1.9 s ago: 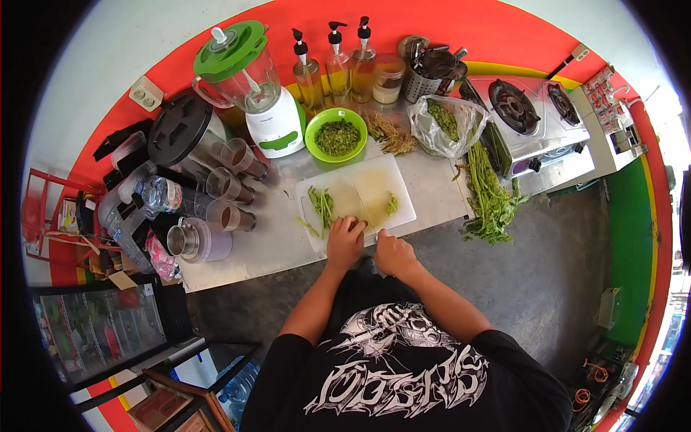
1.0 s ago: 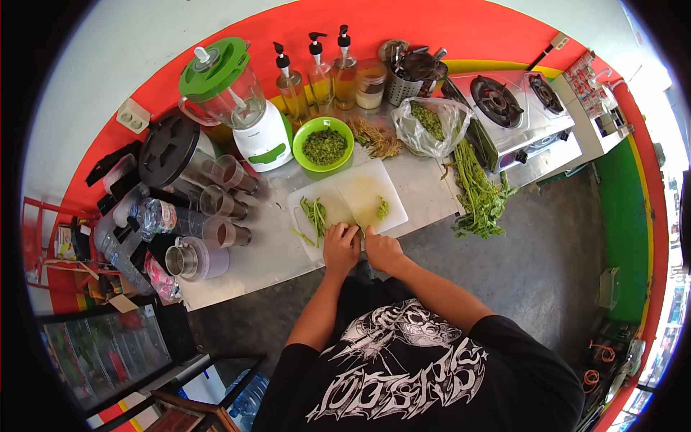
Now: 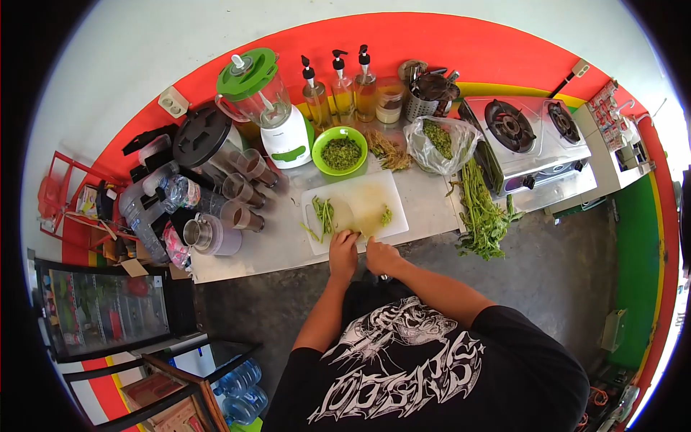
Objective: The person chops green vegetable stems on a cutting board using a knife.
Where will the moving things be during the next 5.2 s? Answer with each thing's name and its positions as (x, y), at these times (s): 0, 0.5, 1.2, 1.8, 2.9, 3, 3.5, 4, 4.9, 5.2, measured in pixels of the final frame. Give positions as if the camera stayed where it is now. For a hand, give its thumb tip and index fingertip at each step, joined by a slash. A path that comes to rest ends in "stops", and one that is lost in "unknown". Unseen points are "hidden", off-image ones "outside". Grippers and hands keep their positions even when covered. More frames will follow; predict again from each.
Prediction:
kitchen knife: (357, 227) (357, 227) (352, 224) (351, 224) (349, 225) (349, 227) (348, 226) (346, 227) (370, 215) (364, 219)
right hand: (371, 259)/(375, 247) (373, 257)/(376, 245) (363, 254)/(368, 242) (361, 253)/(366, 241) (364, 258)/(367, 245) (363, 259)/(367, 245) (363, 256)/(367, 241) (362, 260)/(365, 247) (383, 246)/(388, 238) (376, 253)/(381, 244)

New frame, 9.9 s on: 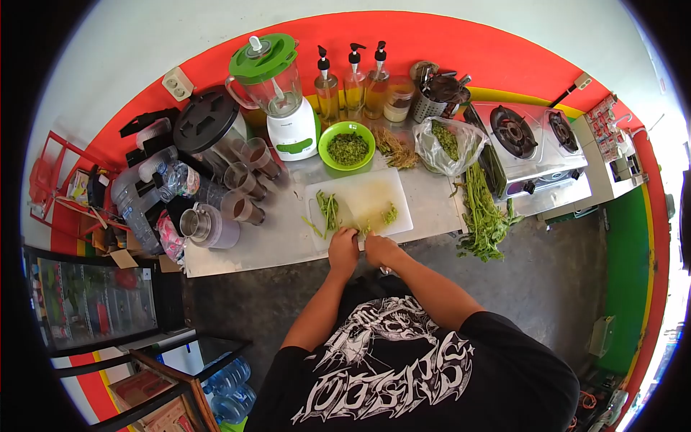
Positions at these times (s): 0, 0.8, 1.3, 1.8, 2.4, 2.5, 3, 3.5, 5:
kitchen knife: (356, 220) (354, 224) (353, 223) (351, 223) (350, 223) (352, 224) (386, 210) (384, 203) (366, 212)
green vegetable stem: (314, 228) (314, 228) (314, 228) (314, 228) (314, 228) (314, 228) (315, 231) (311, 227) (361, 226)
left hand: (355, 235)/(356, 233) (354, 236)/(354, 235) (353, 236)/(353, 235) (353, 237)/(354, 235) (349, 233)/(349, 232) (347, 232)/(348, 231) (317, 238)/(320, 228) (310, 234)/(314, 227) (355, 227)/(360, 227)
right hand: (372, 257)/(376, 243) (369, 255)/(372, 243) (365, 252)/(371, 239) (367, 255)/(370, 242) (363, 257)/(367, 245) (367, 257)/(371, 248) (392, 244)/(398, 236) (392, 237)/(398, 227) (378, 244)/(382, 232)

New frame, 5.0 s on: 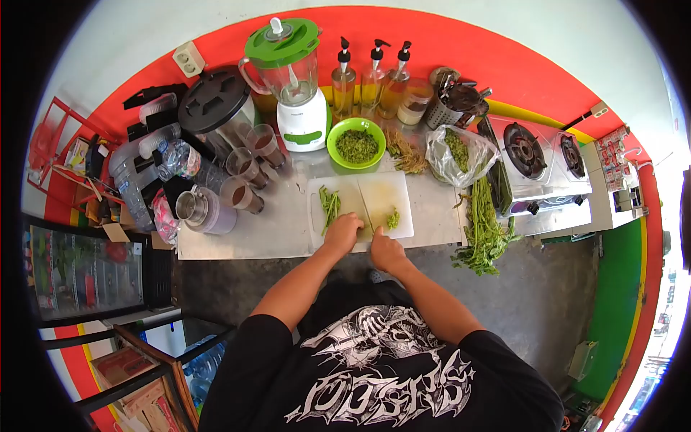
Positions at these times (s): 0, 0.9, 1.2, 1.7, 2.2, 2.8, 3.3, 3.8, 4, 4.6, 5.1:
kitchen knife: (368, 214) (365, 215) (364, 216) (363, 214) (360, 218) (361, 218) (359, 218) stops
right hand: (377, 247)/(382, 235) (374, 253)/(379, 232) (371, 252)/(378, 232) (375, 255)/(378, 241) (367, 250)/(372, 236) (366, 255)/(372, 240) (367, 251)/(372, 239) (364, 251)/(370, 239) (367, 256)/(371, 242) (364, 252)/(371, 240) (363, 252)/(369, 231)

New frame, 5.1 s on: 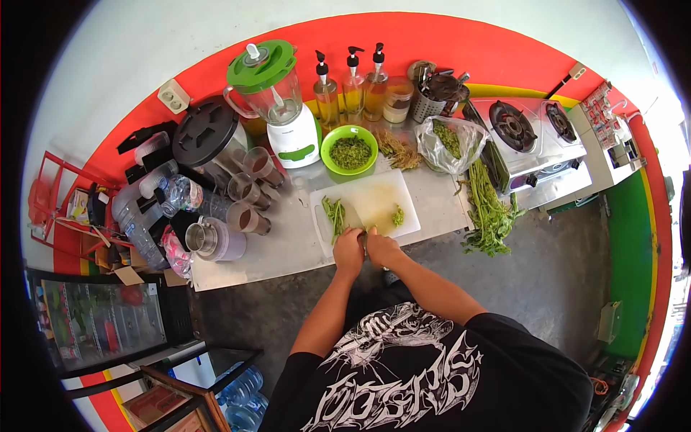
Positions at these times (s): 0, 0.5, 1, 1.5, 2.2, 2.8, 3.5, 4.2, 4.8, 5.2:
kitchen knife: (360, 222) (360, 225) (360, 222) (363, 222) (376, 209) (376, 215) stops
green vegetable stem: (362, 232) (362, 235) (361, 234) (364, 236) (380, 225) (378, 225) (378, 225) (376, 229) stops
left hand: (360, 236)/(362, 234) (357, 238)/(362, 236) (358, 239)/(360, 238) (360, 239)/(361, 237) (375, 227)/(378, 225) (374, 228)/(378, 225) (375, 228)/(378, 227) (372, 231)/(376, 229) stops
right hand: (374, 253)/(377, 232) (375, 259)/(377, 242) (373, 253)/(375, 238) (376, 252)/(379, 241) (388, 245)/(393, 234) (391, 248)/(393, 238) (388, 246)/(390, 234) stops

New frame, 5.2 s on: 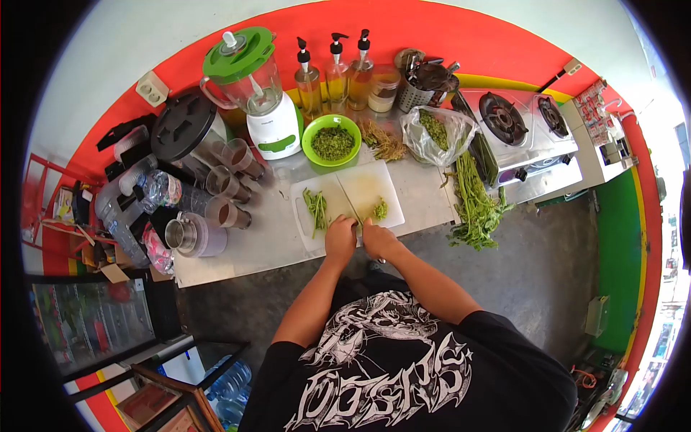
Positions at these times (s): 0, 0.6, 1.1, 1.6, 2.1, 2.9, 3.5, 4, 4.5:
kitchen knife: (353, 208) (353, 214) (351, 214) (347, 210) (347, 209) (345, 207) (348, 209) (372, 206) (372, 207)
left hand: (354, 226)/(356, 225) (352, 226)/(353, 225) (351, 226)/(352, 225) (352, 229)/(352, 228) (348, 229)/(348, 226) (346, 231)/(346, 221) (347, 234)/(347, 225) (314, 238)/(308, 235) (312, 232)/(309, 232)
right hand: (368, 242)/(370, 229) (367, 243)/(369, 230) (367, 248)/(368, 234) (367, 247)/(369, 228) (364, 244)/(366, 229) (363, 241)/(366, 227) (362, 241)/(367, 229) (384, 240)/(387, 232) (384, 244)/(390, 233)

